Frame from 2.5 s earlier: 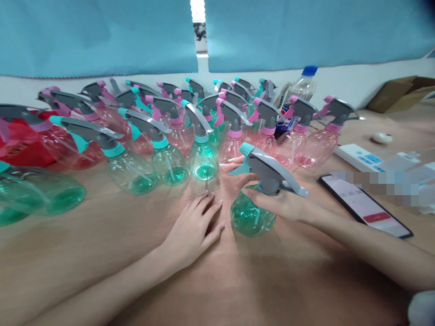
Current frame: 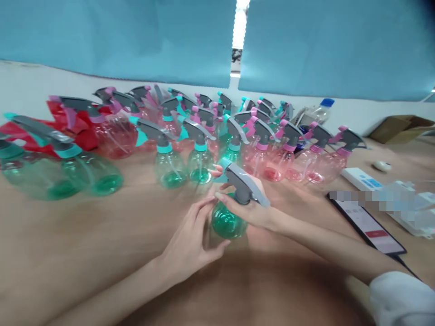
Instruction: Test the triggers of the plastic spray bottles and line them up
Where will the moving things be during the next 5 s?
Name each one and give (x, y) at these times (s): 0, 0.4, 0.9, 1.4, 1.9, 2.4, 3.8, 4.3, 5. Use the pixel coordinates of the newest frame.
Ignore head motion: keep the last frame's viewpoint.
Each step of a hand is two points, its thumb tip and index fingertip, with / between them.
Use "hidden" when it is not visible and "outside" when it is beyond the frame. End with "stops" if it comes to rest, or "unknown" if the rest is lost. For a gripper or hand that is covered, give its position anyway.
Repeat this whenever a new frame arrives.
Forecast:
green spray bottle with grey and teal trigger head: (232, 206) (151, 214) (124, 184) (130, 170) (129, 168) (131, 160) stops
green spray bottle with grey and teal trigger head: (168, 159) (168, 159) (168, 159) (168, 159) (169, 166) (186, 193) (276, 204) (277, 202) (277, 200)
left hand: (223, 240)/(219, 201) (166, 234)/(146, 202) (129, 197)/(111, 175) (135, 180)/(113, 161) (139, 179)/(110, 154) (182, 224)/(164, 189) (246, 236)/(245, 198) (242, 232)/(243, 201) (241, 231)/(243, 205)
right hand: (218, 196)/(213, 179) (109, 214)/(117, 192) (133, 187)/(142, 171) (157, 172)/(172, 153) (156, 174)/(173, 156) (170, 209)/(193, 183) (274, 196)/(256, 174) unknown

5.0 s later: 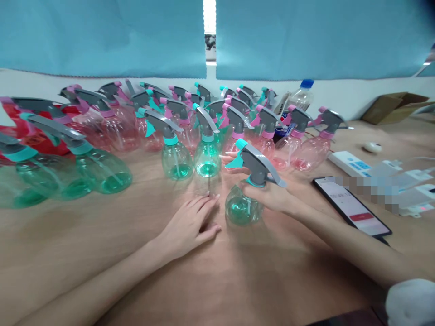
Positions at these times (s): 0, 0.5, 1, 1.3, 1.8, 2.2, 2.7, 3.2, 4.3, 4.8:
right hand: (243, 186)/(223, 164) (243, 185)/(221, 160) (243, 185)/(224, 164) (241, 185)/(223, 163) (240, 184)/(223, 166) (243, 186)/(228, 176) (243, 190)/(224, 166) (242, 191)/(221, 173) (245, 192)/(224, 168) (247, 194)/(233, 183)

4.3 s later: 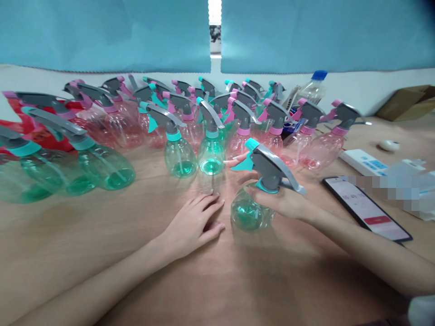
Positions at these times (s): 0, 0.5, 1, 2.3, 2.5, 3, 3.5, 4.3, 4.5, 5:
right hand: (252, 191)/(229, 164) (254, 193)/(239, 181) (251, 191)/(248, 190) (239, 190)/(231, 175) (241, 191)/(234, 185) (245, 191)/(234, 182) (253, 194)/(242, 185) (245, 195)/(230, 172) (244, 192)/(226, 169) (244, 197)/(230, 183)

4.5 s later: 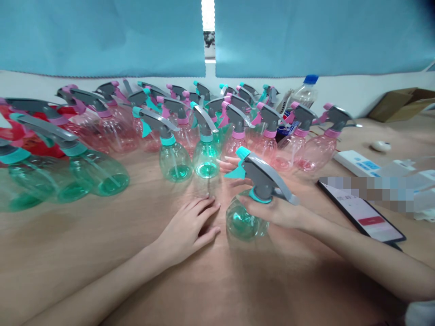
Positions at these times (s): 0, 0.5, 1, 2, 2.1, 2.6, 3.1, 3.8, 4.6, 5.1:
green spray bottle with grey and teal trigger head: (251, 203) (251, 204) (251, 204) (254, 204) (252, 205) (243, 214) (170, 222) (135, 173) (135, 160) (135, 160)
left hand: (218, 228)/(222, 206) (218, 229)/(221, 206) (218, 228)/(222, 206) (218, 229)/(221, 207) (218, 228)/(222, 206) (231, 253)/(228, 206) (181, 257)/(161, 206) (116, 222)/(111, 201) (124, 226)/(124, 206) (126, 227)/(127, 208)
right hand: (239, 197)/(220, 174) (239, 202)/(224, 188) (240, 201)/(226, 188) (245, 201)/(230, 189) (243, 202)/(224, 184) (223, 210)/(204, 187) (118, 243)/(123, 192) (110, 170)/(124, 163) (126, 176)/(127, 157) (169, 163)/(181, 147)

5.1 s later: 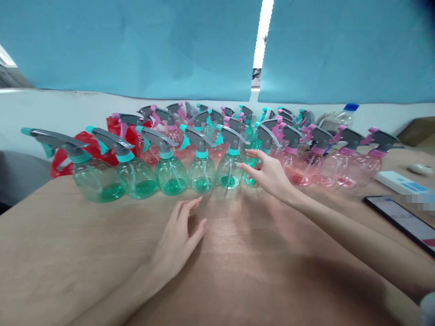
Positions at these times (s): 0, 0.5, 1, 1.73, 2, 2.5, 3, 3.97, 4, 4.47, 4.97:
green spray bottle with grey and teal trigger head: (230, 164) (232, 165) (255, 205) (329, 219) (331, 211) (333, 205) (336, 198) (334, 195) (334, 195) (333, 196) (331, 198)
left hand: (201, 219)/(201, 202) (202, 218)/(204, 204) (243, 242)/(235, 205) (343, 258)/(336, 201) (326, 249)/(317, 197) (277, 222)/(279, 193) (276, 222)/(278, 198) (277, 223)/(277, 202) stops
right hand: (240, 165)/(244, 153) (226, 169)/(233, 155) (253, 224)/(258, 195) unknown

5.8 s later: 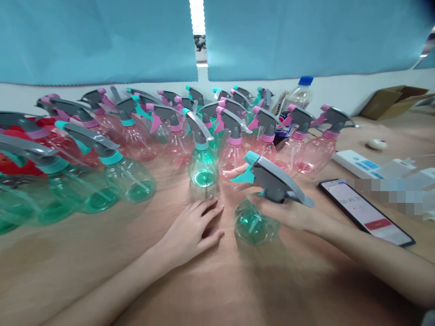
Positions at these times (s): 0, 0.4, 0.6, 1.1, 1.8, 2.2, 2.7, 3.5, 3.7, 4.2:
right hand: (256, 200)/(234, 181) (251, 199)/(234, 173) (250, 198)/(230, 168) (250, 199)/(231, 166) (253, 199)/(235, 176) (254, 194)/(239, 181) unknown

